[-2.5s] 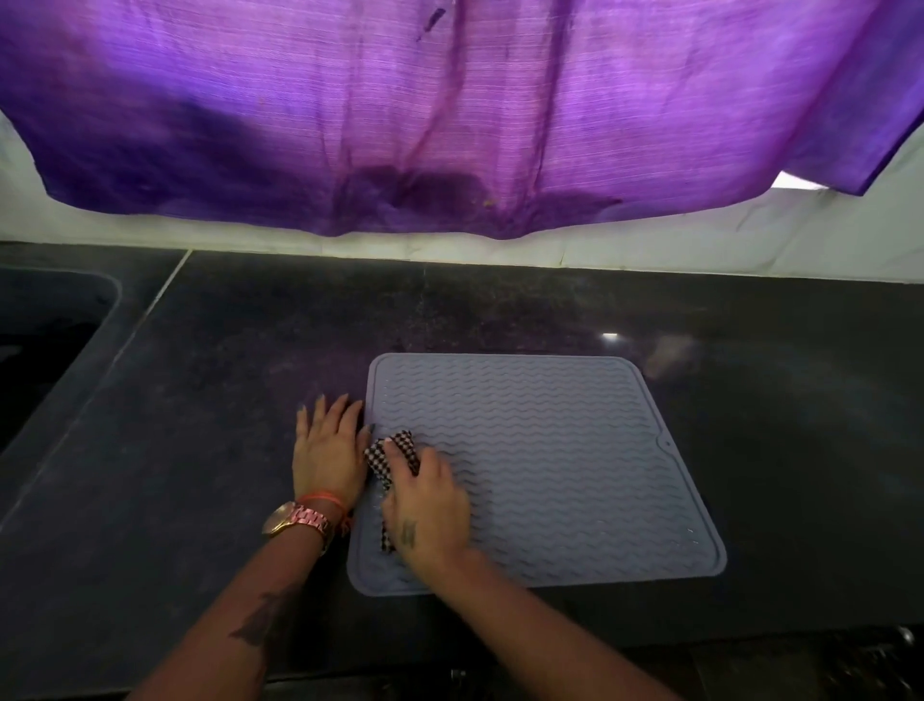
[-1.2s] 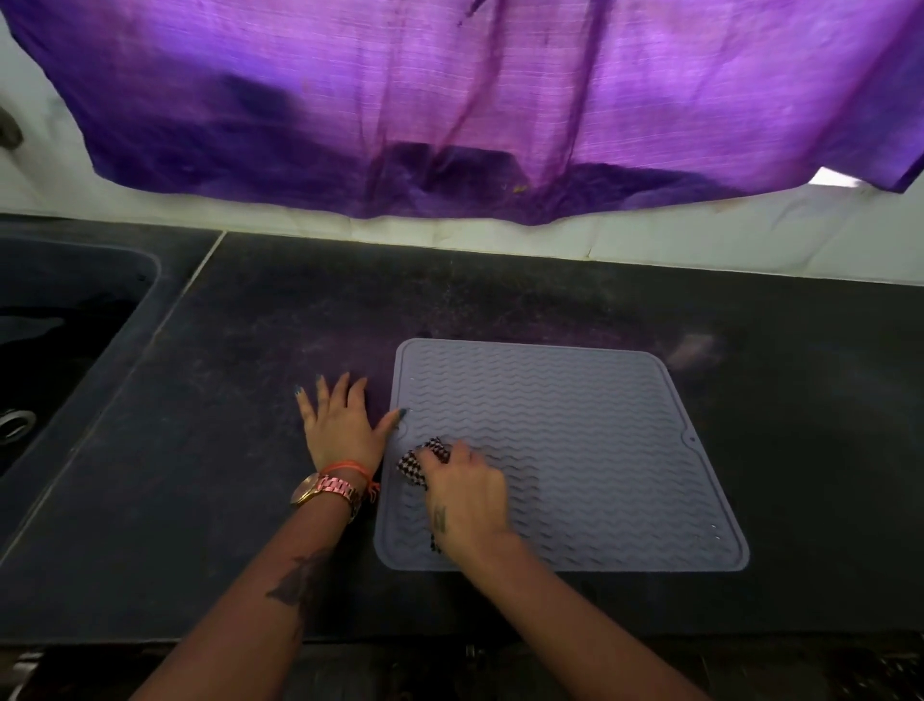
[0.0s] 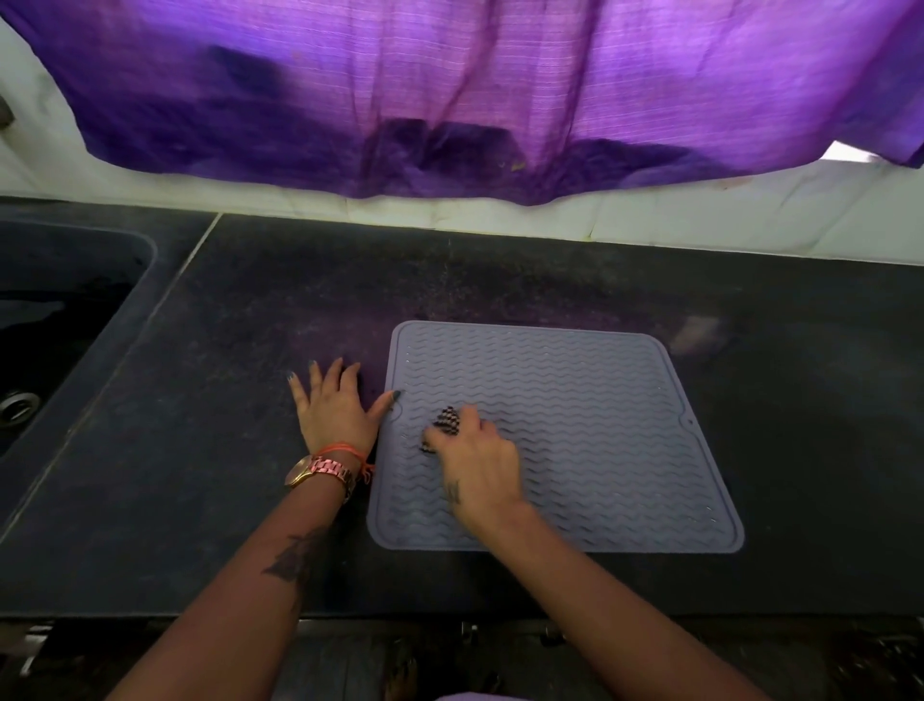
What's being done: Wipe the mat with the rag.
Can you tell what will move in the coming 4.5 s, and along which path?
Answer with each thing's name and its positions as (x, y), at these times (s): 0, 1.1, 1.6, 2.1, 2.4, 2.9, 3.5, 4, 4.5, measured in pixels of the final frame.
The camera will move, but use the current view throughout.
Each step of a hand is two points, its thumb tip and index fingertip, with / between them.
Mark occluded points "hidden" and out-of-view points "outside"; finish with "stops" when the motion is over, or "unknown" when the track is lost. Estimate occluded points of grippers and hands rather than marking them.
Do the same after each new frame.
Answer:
black and white checkered rag: (445, 425) (560, 421) (488, 436) (533, 464) (513, 465) (526, 423) (548, 462) (626, 440) (648, 445)
right hand: (450, 450)/(434, 424) (569, 400)/(556, 372) (494, 416)/(476, 403) (518, 424)/(516, 403) (508, 425)/(490, 406) (529, 414)/(522, 400) (545, 413)/(534, 397) (621, 410)/(629, 394) (646, 412)/(620, 416)

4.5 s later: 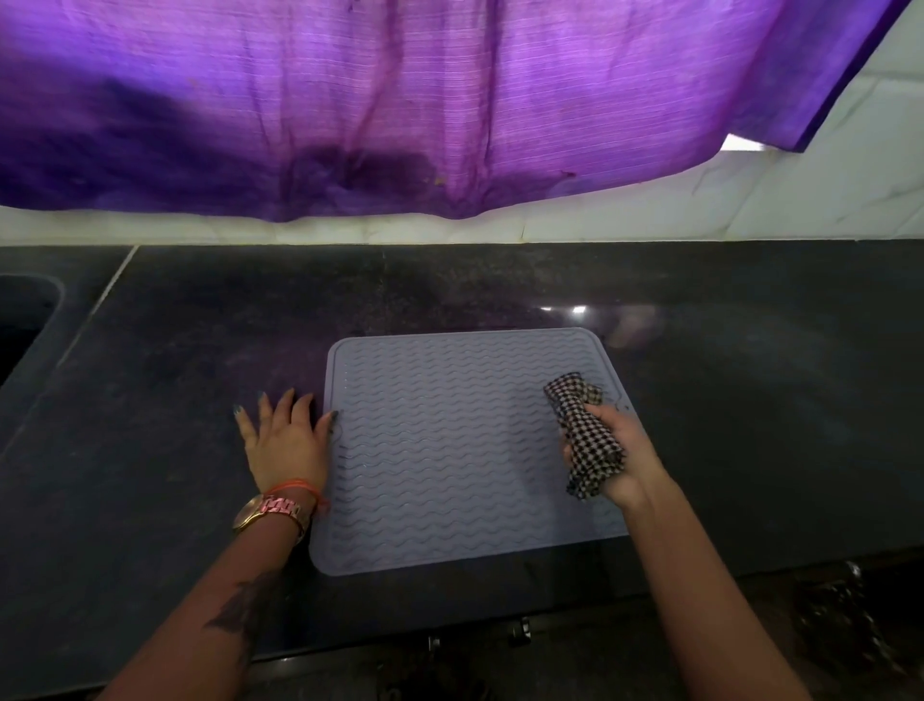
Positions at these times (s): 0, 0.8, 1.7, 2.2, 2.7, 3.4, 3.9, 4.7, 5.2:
black and white checkered rag: (585, 435) (475, 425) (599, 414) (627, 441) (550, 409) (631, 447) (454, 492) (348, 490) (421, 484)
right hand: (580, 403)/(556, 410) (483, 420)/(496, 395) (603, 414)/(622, 401) (630, 441)/(652, 429) (555, 410)/(572, 394) (640, 424)/(672, 423) (438, 485)/(468, 448) (347, 490)/(368, 458) (417, 480)/(433, 443)

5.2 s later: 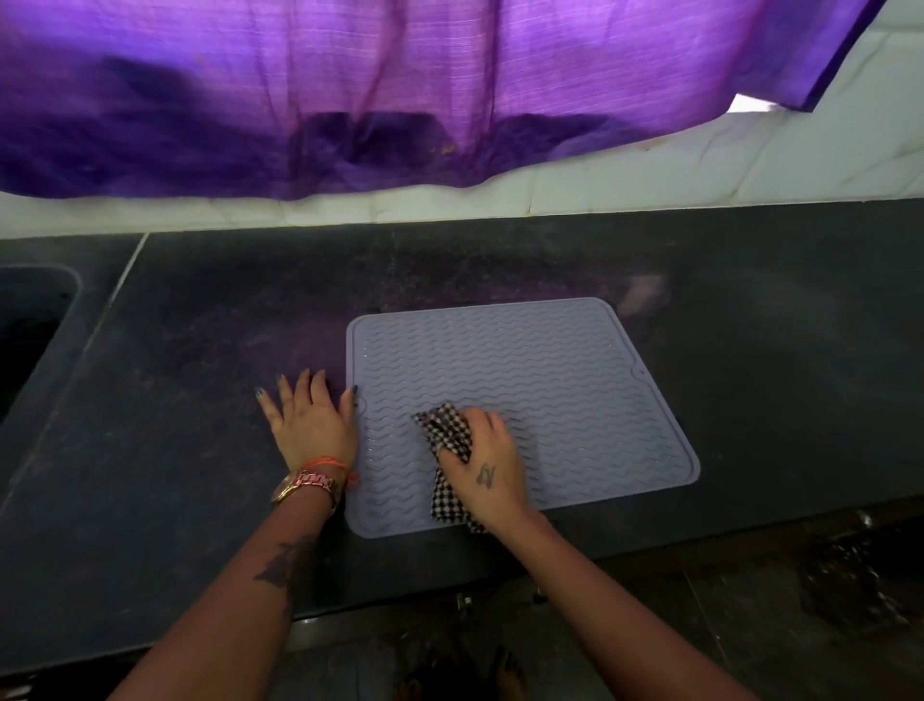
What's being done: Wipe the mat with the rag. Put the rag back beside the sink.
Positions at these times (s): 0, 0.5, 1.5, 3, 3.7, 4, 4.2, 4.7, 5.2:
black and white checkered rag: (448, 451) (524, 452) (647, 435) (633, 372) (412, 383) (255, 402) (129, 414) outside outside
left hand: (348, 386)/(316, 375) (348, 387)/(314, 379) (348, 389)/(314, 381) (346, 388)/(320, 367) (181, 392)/(159, 364) (93, 402)/(72, 371) (24, 415)/(5, 387) outside outside
right hand: (443, 446)/(456, 412) (517, 429)/(533, 408) (641, 410)/(655, 406) (630, 347)/(640, 343) (384, 355)/(399, 344) (208, 371)/(227, 360) (76, 375)/(79, 376) outside outside

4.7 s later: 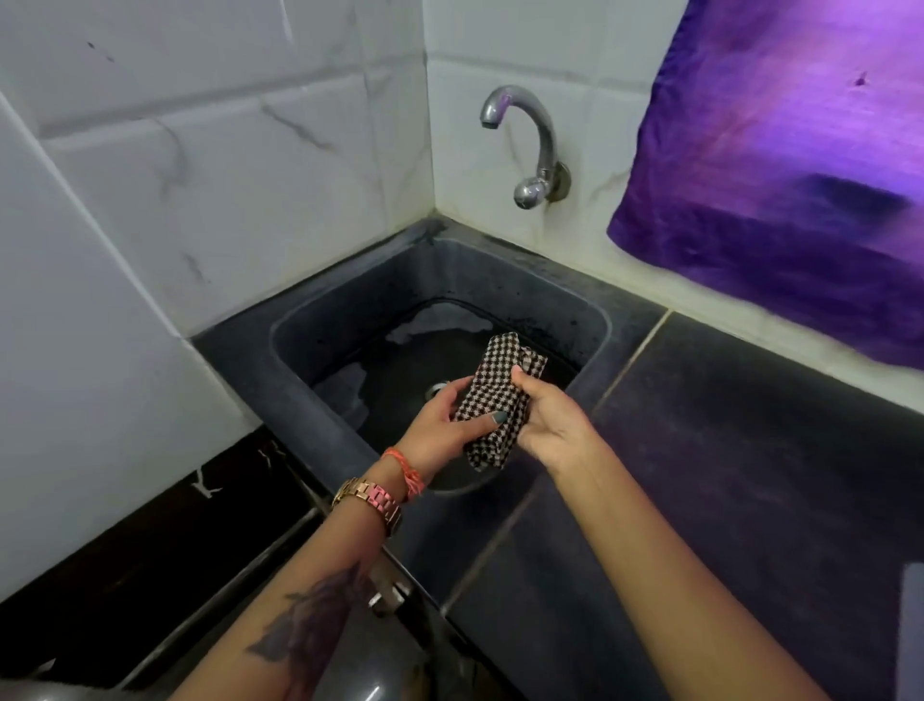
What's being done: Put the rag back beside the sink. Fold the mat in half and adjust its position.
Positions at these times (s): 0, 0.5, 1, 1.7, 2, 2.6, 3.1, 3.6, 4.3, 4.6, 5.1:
black and white checkered rag: (497, 397) (456, 322) (441, 263) (433, 231) (423, 221) stops
left hand: (499, 420)/(487, 382) (433, 328)/(437, 287) (420, 265)/(416, 247) (417, 229)/(410, 215) (411, 216)/(403, 209) (465, 222)/(457, 214) (724, 392)/(694, 352) outside outside outside outside/(916, 617)
right hand: (502, 372)/(490, 380) (456, 301)/(454, 307) (436, 242)/(441, 250) (430, 222)/(437, 218) (422, 198)/(436, 203) (490, 209)/(489, 217) (806, 419)/(771, 411) outside outside outside outside

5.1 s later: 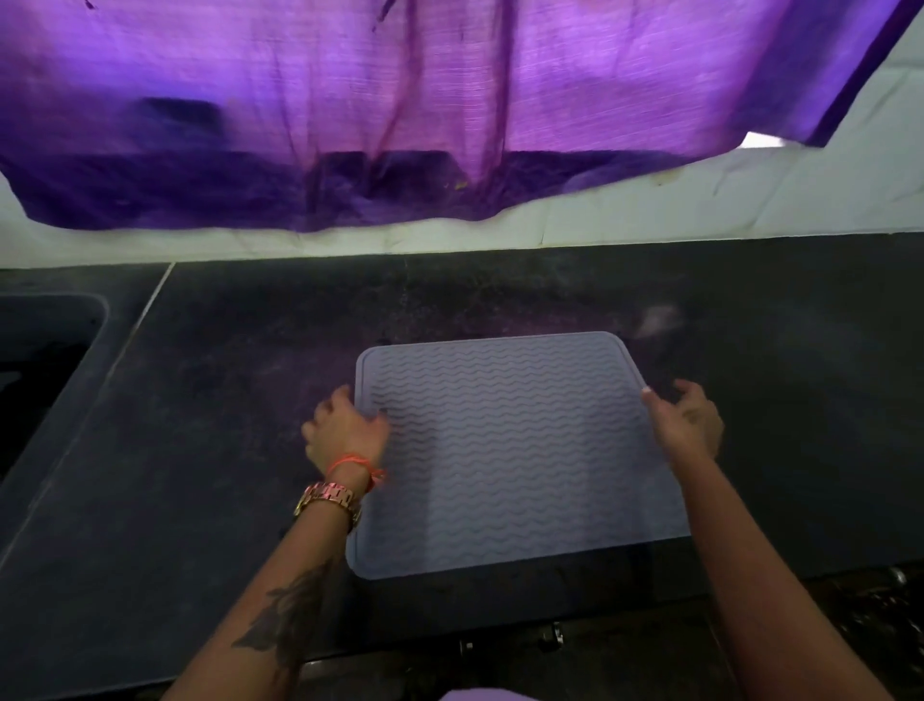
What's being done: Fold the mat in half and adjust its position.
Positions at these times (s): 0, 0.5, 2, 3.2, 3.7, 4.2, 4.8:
grey ribbed silicone mat: (511, 444) (510, 447) (438, 448) (441, 441) (380, 434) (234, 463) (215, 479)
left hand: (382, 409)/(346, 386) (366, 434)/(354, 414) (358, 417)/(360, 437) (364, 432)/(371, 414) (311, 479)/(282, 447) (204, 539)/(138, 524) (107, 525)/(96, 551)
right hand: (644, 388)/(674, 387) (641, 406)/(644, 406) (355, 438)/(351, 430) (491, 387)/(490, 394) (401, 351)/(398, 346) (239, 361)/(230, 355) (283, 388)/(288, 358)

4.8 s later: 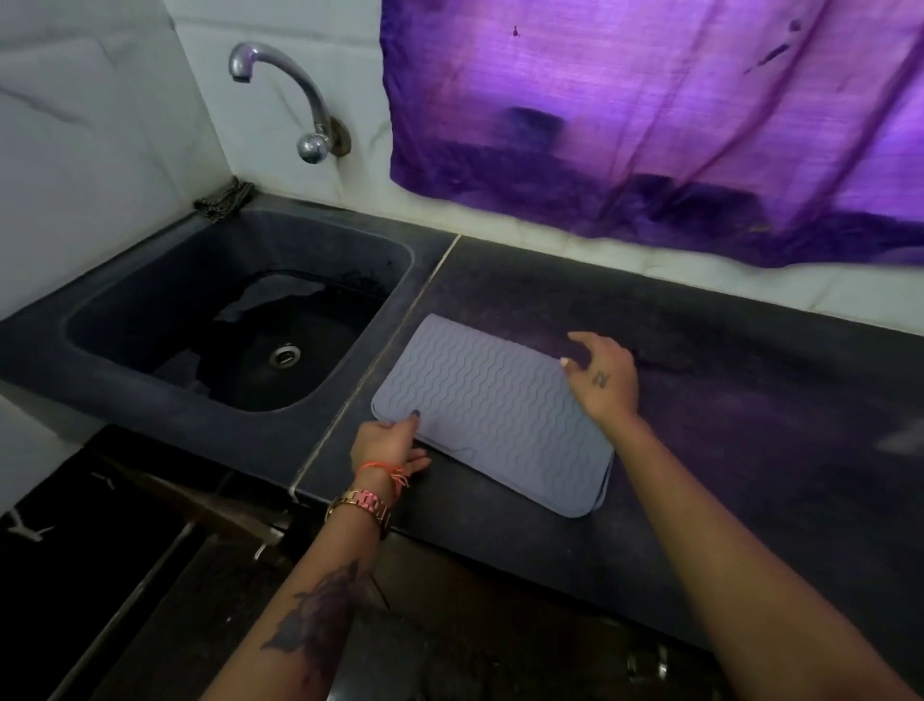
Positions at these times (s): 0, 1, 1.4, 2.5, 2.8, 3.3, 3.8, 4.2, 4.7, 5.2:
grey ribbed silicone mat: (498, 412) (501, 398) (513, 370) (524, 379) (515, 374) (501, 362) (498, 357) (497, 350) stops
left hand: (420, 413)/(411, 429) (404, 361)/(403, 346) (412, 268)/(444, 270) (464, 291)/(460, 293) (450, 288)/(446, 291) (436, 282)/(427, 284) (442, 280)/(427, 286) (427, 304)/(410, 307) (412, 334)/(400, 327) (407, 329)/(396, 326)
right hand: (567, 360)/(573, 337) (603, 408)/(632, 372) (668, 327)/(652, 315) (621, 342)/(633, 337) (608, 329)/(620, 325) (594, 314)/(600, 309) (585, 318)/(599, 317) (574, 358)/(587, 353) (577, 400)/(585, 369) (574, 406)/(581, 376)

